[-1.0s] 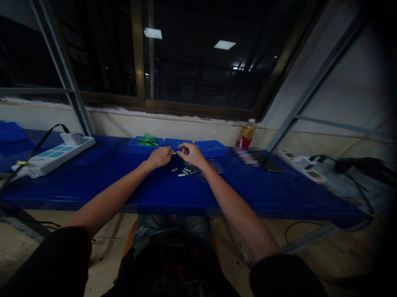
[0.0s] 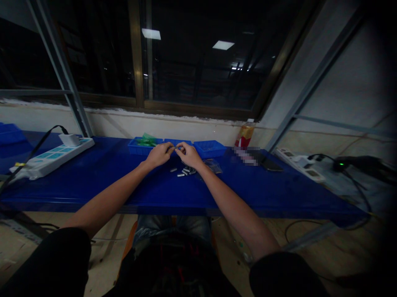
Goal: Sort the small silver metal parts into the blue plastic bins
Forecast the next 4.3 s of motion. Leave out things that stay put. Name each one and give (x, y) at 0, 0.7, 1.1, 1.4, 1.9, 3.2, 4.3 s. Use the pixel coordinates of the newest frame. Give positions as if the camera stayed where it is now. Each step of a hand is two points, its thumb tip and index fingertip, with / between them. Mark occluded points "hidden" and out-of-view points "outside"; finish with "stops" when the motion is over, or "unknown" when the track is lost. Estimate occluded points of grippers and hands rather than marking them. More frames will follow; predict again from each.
small silver metal cylinder: hidden hidden hidden hidden hidden (183, 160) (179, 147)
left hand: (174, 148)/(174, 150) (175, 149)/(176, 147) (173, 146)/(173, 150) (175, 150)/(176, 146) (173, 146)/(173, 151) (180, 163)/(181, 162) (176, 150)/(180, 148)
right hand: (176, 150)/(176, 148) (178, 146)/(180, 154) (176, 150)/(175, 146) (178, 145)/(179, 152) (176, 149)/(176, 147) (188, 160)/(187, 159) (182, 144)/(179, 145)

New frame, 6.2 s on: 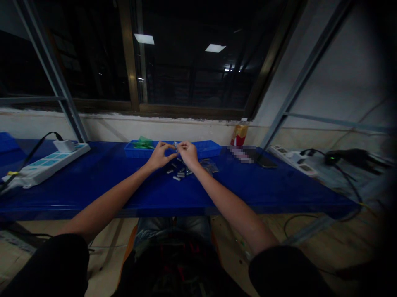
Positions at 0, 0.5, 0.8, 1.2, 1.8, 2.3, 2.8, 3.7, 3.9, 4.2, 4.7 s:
left hand: (175, 153)/(176, 150) (169, 145)/(169, 145) (172, 152)/(174, 149) (168, 142)/(170, 148) (172, 147)/(174, 149) (170, 149)/(172, 150) (172, 151)/(175, 150) (168, 149)/(170, 149) (170, 145)/(172, 150) (170, 147)/(169, 145) (174, 169)/(169, 167)
right hand: (178, 145)/(177, 146) (174, 144)/(172, 148) (177, 144)/(175, 146) (175, 149)/(170, 149) (176, 146)/(174, 146) (175, 152)/(172, 150) (176, 150)/(173, 149) (176, 148)/(174, 146) (176, 149)/(174, 148) (174, 147)/(175, 144) (204, 139)/(207, 134)

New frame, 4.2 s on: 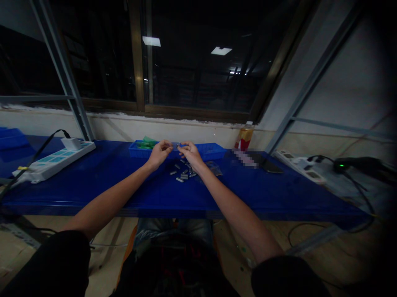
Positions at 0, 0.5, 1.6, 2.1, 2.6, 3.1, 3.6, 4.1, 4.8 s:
small silver metal cylinder: (173, 172) (174, 172) (174, 154) (174, 152) (174, 152) (175, 151) stops
left hand: (174, 148)/(173, 146) (176, 170)/(172, 168) (171, 151)/(171, 154) (171, 152)/(173, 153) (172, 149)/(171, 155) (174, 151)/(176, 148) (172, 147)/(171, 154) (173, 150)/(174, 149) (175, 150)/(176, 147)
right hand: (178, 148)/(179, 145) (208, 141)/(211, 136) (174, 158)/(174, 153) (175, 152)/(177, 157) (174, 154)/(174, 150) (178, 147)/(178, 156) (175, 151)/(174, 151) (177, 147)/(177, 155) (177, 147)/(179, 155)

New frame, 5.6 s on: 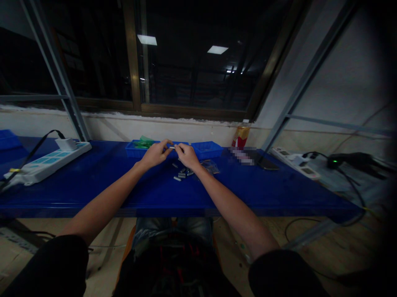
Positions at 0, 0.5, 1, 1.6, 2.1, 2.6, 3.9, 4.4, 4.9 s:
small silver metal cylinder: (177, 179) (177, 179) (177, 179) (177, 179) (177, 179) (177, 179) (177, 179) (177, 179) (172, 164)
left hand: (172, 149)/(173, 145) (170, 144)/(169, 151) (169, 145)/(170, 148) (173, 167)/(174, 165) (168, 160)/(167, 164) (171, 159)/(170, 162) (172, 161)/(171, 164) (178, 178)/(178, 173) (171, 161)/(169, 166)
right hand: (175, 145)/(176, 153) (173, 149)/(172, 148) (172, 149)/(172, 145) (181, 149)/(181, 145) (178, 164)/(175, 157) (175, 161)/(175, 162) (175, 162)/(175, 161) (188, 144)/(189, 142) (174, 167)/(173, 163)

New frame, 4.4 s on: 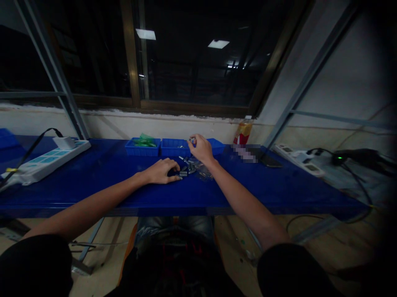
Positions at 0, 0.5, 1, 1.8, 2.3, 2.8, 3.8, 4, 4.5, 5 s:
small silver metal cylinder: (179, 177) (173, 162) (173, 158) (174, 157) (189, 141) hidden hidden hidden hidden hidden
small silver metal cylinder: hidden hidden hidden hidden hidden (174, 167) (175, 160) stops
left hand: (179, 177)/(179, 171) (172, 159)/(170, 164) (173, 160)/(174, 157) (172, 157)/(171, 159) (178, 168)/(181, 163) (175, 170)/(175, 166) (173, 159)/(173, 161) stops
right hand: (189, 142)/(190, 139) (175, 165)/(174, 161) (176, 158)/(177, 162) (175, 159)/(175, 156) (189, 145)/(188, 143) (191, 148)/(192, 148) (175, 165)/(175, 162) (175, 162)/(176, 161) stops

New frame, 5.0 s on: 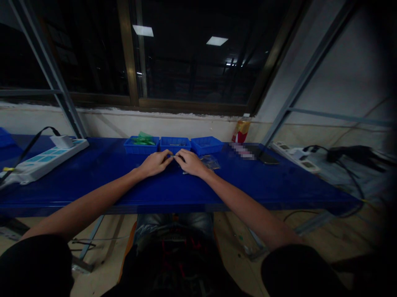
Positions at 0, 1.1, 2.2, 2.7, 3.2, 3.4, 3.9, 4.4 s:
small silver metal cylinder: (174, 156) (174, 157) (173, 155) (174, 156) (174, 158) (173, 157) (175, 156) (181, 140)
right hand: (175, 157)/(176, 160) (176, 156)/(178, 162) (174, 158)/(175, 158) (176, 155)/(178, 162) (174, 161)/(174, 158) (174, 159)/(175, 159) (174, 160)/(174, 157) (183, 142)/(183, 144)

